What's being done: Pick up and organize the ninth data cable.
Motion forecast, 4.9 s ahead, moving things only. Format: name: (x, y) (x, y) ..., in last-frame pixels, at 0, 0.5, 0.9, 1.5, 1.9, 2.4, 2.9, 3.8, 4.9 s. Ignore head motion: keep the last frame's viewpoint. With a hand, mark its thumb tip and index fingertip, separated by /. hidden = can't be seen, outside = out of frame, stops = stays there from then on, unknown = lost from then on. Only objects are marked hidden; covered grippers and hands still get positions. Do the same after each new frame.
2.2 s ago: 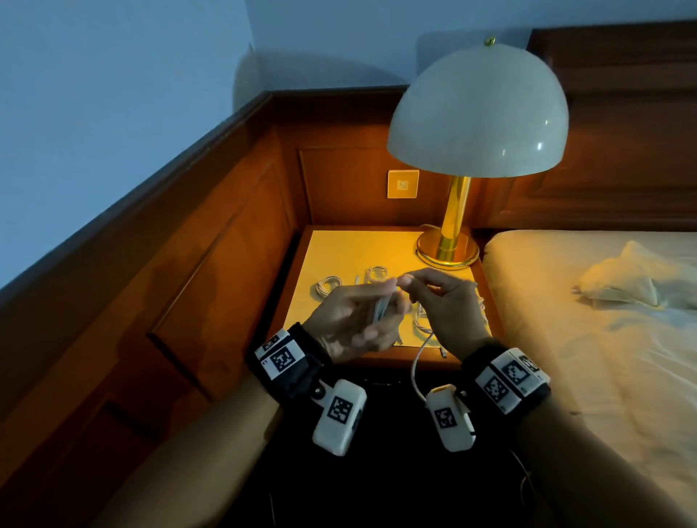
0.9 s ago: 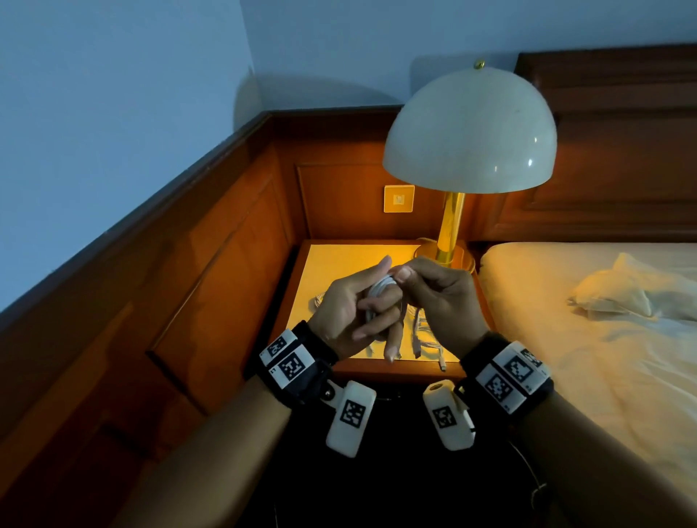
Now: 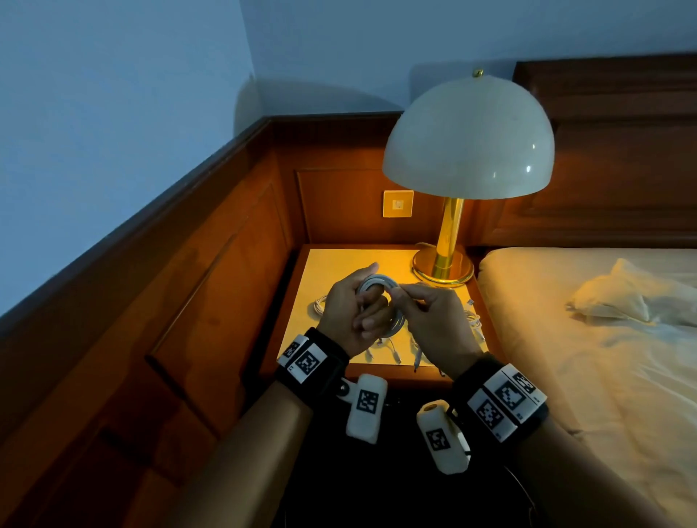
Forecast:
coiled white data cable: (382, 303) (394, 303) (393, 292) (388, 289) (386, 289) (383, 290) (386, 306) (380, 290) (387, 293)
left hand: (377, 268)/(363, 304) (378, 264)/(389, 296) (365, 273)/(377, 298) (367, 260)/(368, 285) (368, 252)/(373, 265) (373, 256)/(377, 278) (381, 274)/(379, 288) (371, 252)/(367, 277) (383, 264)/(379, 287)
right hand: (394, 288)/(387, 305) (408, 285)/(413, 309) (416, 271)/(400, 293) (417, 268)/(397, 279) (414, 255)/(402, 249) (379, 274)/(379, 290) (386, 282)/(384, 282) (397, 281)/(389, 274) (392, 291)/(422, 314)

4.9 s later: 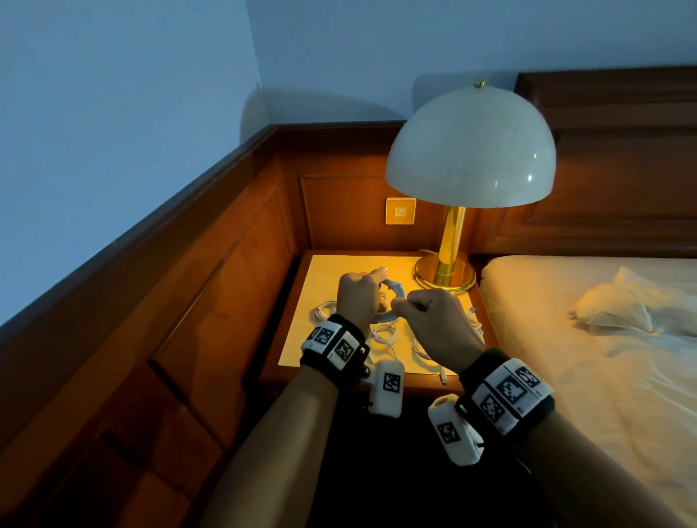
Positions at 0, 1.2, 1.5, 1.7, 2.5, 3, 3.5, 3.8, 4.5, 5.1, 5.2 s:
coiled white data cable: (388, 300) (412, 296) (399, 300) (396, 304) (395, 303) (394, 288) (393, 282) (396, 280) (405, 286) (396, 308) (395, 314)
left hand: (385, 272)/(380, 294) (360, 298)/(365, 306) (368, 265)/(372, 270) (389, 280)/(379, 285) (369, 284)/(384, 287) (385, 299)/(384, 302) (394, 290)/(385, 280) (392, 278)/(385, 281) (406, 285)/(399, 290) (392, 306)/(370, 327) (392, 313)/(372, 332)
right hand: (393, 299)/(422, 322) (420, 271)/(432, 293) (405, 274)/(416, 296) (405, 274)/(409, 302) (408, 272)/(407, 307) (404, 265)/(414, 290) (399, 268)/(406, 290) (406, 266)/(413, 290) (420, 271)/(415, 266) (420, 299)/(408, 284) (416, 307)/(407, 314)

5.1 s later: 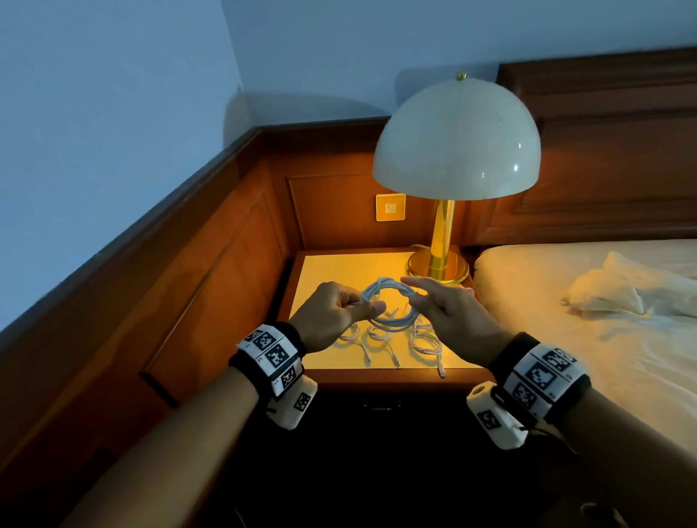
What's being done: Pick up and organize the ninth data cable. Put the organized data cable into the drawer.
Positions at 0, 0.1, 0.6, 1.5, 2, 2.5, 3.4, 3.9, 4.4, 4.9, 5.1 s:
coiled white data cable: (390, 304) (389, 310) (379, 319) (398, 294) (391, 294) (402, 296) stops
tightly coiled white cable: (323, 312) (323, 312) (323, 312) (323, 312) (323, 312) (323, 312) (323, 312) (323, 312) (320, 313) (328, 411) (327, 430)
small coiled white cable: (379, 332) (379, 332) (379, 332) (379, 332) (379, 332) (379, 332) (379, 332) (379, 332) (378, 329) (351, 427) (358, 453)
wooden nightstand drawer: (381, 403) (381, 403) (381, 403) (381, 403) (381, 403) (388, 403) (391, 454) (396, 500) stops
left hand: (385, 302)/(364, 324) (385, 309)/(366, 329) (372, 321)/(378, 316) (343, 353)/(328, 336) (343, 354)/(328, 336) (340, 383)/(332, 356) (371, 471)/(373, 457) (342, 368)/(347, 361) (322, 329)/(322, 320) (329, 408)/(319, 416) (333, 461)/(329, 457)
right hand: (412, 294)/(400, 279) (409, 302)/(401, 310) (397, 327)/(388, 328) (402, 292)/(404, 295) (394, 298)/(398, 302) (380, 445)/(384, 405) (410, 475)/(411, 456) (404, 364)/(408, 374) (382, 340)/(384, 343) (360, 442)/(364, 444) (364, 461)/(373, 459)

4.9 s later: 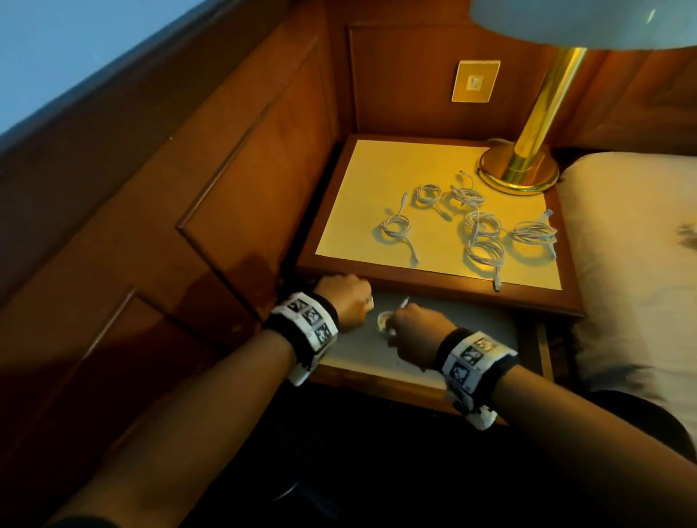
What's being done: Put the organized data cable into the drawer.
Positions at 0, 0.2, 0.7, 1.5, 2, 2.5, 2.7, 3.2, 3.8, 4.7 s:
tightly coiled white cable: (367, 302) (363, 319) (353, 357) stops
small coiled white cable: (396, 226) (396, 226) (402, 224) (385, 312) (380, 360) stops
small coiled white cable: (388, 321) (389, 345) (409, 362) stops
small coiled white cable: (428, 196) (428, 196) (428, 196) (399, 243) (424, 364) hidden hidden hidden hidden hidden
coiled white data cable: (485, 251) (485, 251) (485, 251) (485, 251) (485, 251) (494, 248) (491, 253) (407, 310) (400, 327) (395, 323)
coiled white data cable: (534, 233) (534, 233) (534, 233) (534, 233) (534, 233) (529, 231) (532, 232) (448, 305) (426, 331) (434, 328)
left hand: (368, 299)/(357, 305) (365, 347)/(361, 344) (393, 239)/(400, 229) (377, 332)/(377, 322) (380, 318)/(383, 312) (486, 268)/(488, 260) (478, 263)/(489, 257) (403, 305)/(398, 309) (395, 320)/(393, 318) (455, 210)/(451, 205)
right hand: (397, 336)/(400, 338) (395, 353)/(405, 354) (449, 239)/(449, 245) (409, 247)/(401, 244) (427, 361)/(428, 365) (529, 238)/(530, 238) (545, 250)/(540, 245) (460, 318)/(464, 319) (437, 337)/(437, 335) (486, 236)/(485, 230)

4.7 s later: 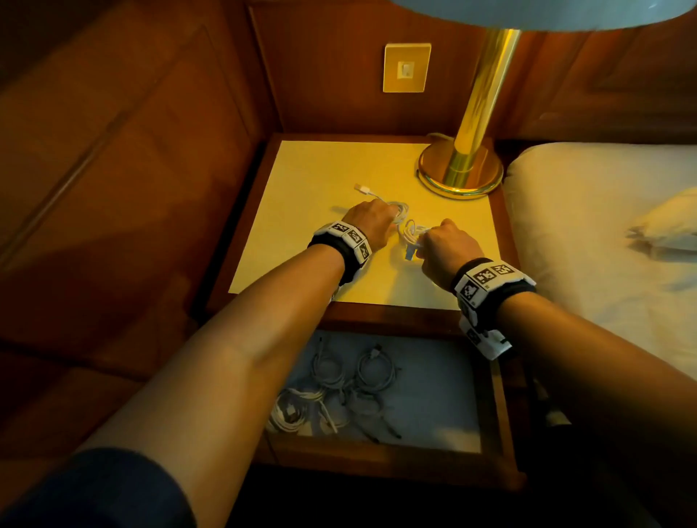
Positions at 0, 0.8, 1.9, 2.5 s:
coiled white data cable: (392, 211) (300, 359) hidden hidden
coiled white data cable: (414, 235) (344, 376) hidden hidden
wooden nightstand drawer: (365, 456) (365, 456) (367, 392) (365, 368)
left hand: (392, 224)/(388, 216) (291, 373)/(290, 358) (340, 406)/(336, 394) (303, 333)/(291, 349)
right hand: (426, 255)/(426, 247) (358, 388)/(354, 381) (394, 402)/(399, 398) (406, 366)/(410, 369)

